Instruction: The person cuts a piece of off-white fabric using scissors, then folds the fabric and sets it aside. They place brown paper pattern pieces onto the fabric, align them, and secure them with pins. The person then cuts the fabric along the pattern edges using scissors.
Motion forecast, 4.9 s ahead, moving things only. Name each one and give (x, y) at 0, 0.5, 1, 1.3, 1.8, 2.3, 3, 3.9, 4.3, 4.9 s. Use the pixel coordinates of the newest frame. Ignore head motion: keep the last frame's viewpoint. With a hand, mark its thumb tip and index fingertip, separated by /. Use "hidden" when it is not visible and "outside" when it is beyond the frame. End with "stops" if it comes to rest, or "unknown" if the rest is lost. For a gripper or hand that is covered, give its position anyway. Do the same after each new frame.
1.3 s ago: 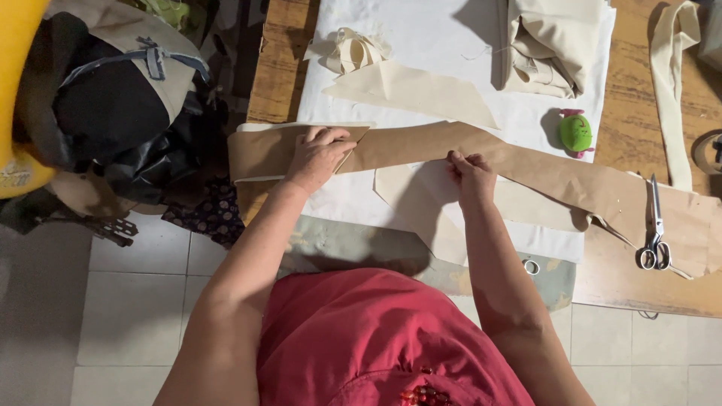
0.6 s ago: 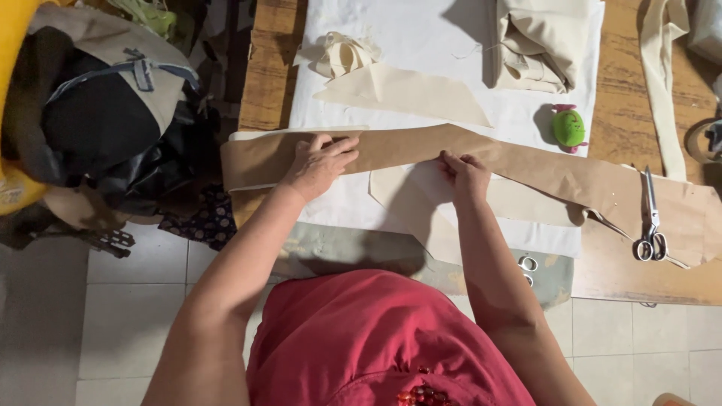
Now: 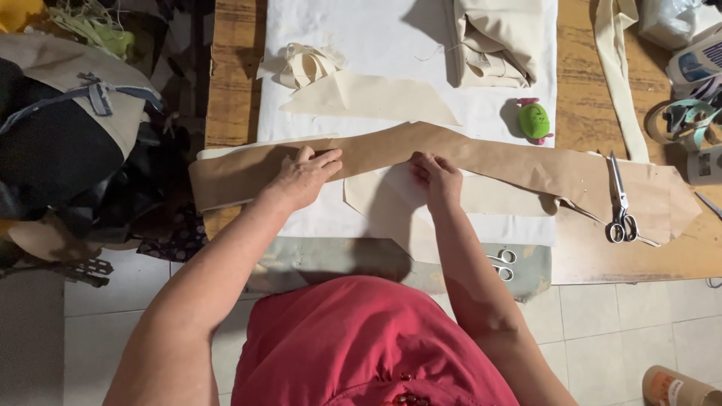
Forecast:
wide brown paper tie pattern: (564, 177) (564, 177) (571, 172) (573, 164) (572, 175) stops
short brown paper pattern strip: (378, 148) (380, 147) (387, 148) (386, 148) (386, 148) (382, 151) (382, 154) (385, 160) (397, 189) (397, 187)
long brown pattern strip pinned to fabric: (246, 173) (246, 173) (246, 173) (246, 173) (246, 173) (246, 173) (247, 174) (244, 179) (253, 186) (257, 179)
left hand: (318, 176)/(340, 167) (320, 178)/(340, 163) (322, 181)/(344, 159) (322, 181)/(345, 159) (321, 180)/(344, 159) (319, 173)/(334, 163) (318, 170)/(319, 140) (314, 181)/(325, 158) (333, 205)/(344, 184) (332, 192)/(351, 169)
right hand: (424, 151)/(426, 157) (453, 169)/(453, 169) (495, 160)/(491, 158) (517, 147)/(511, 147) (472, 161)/(474, 161) (447, 151)/(463, 147) (453, 150)/(463, 150) (458, 155)/(468, 155) (472, 196)/(481, 197) (470, 196)/(479, 197)

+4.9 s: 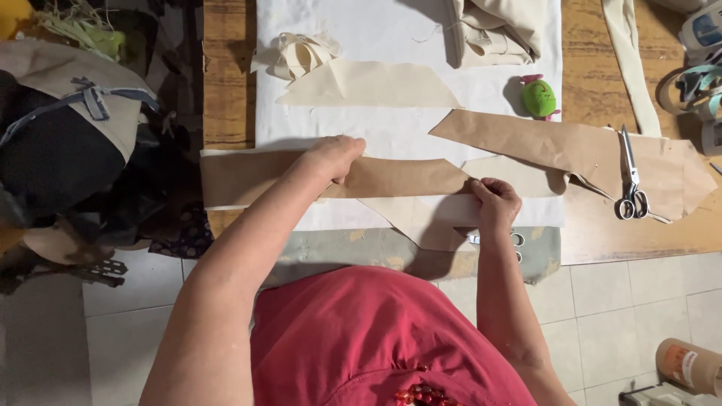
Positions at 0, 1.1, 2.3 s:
left hand: (334, 185)/(352, 161) (351, 186)/(353, 177) (343, 180)/(364, 180)
right hand: (474, 182)/(483, 182) (480, 173)/(492, 175) (411, 196)/(415, 183)

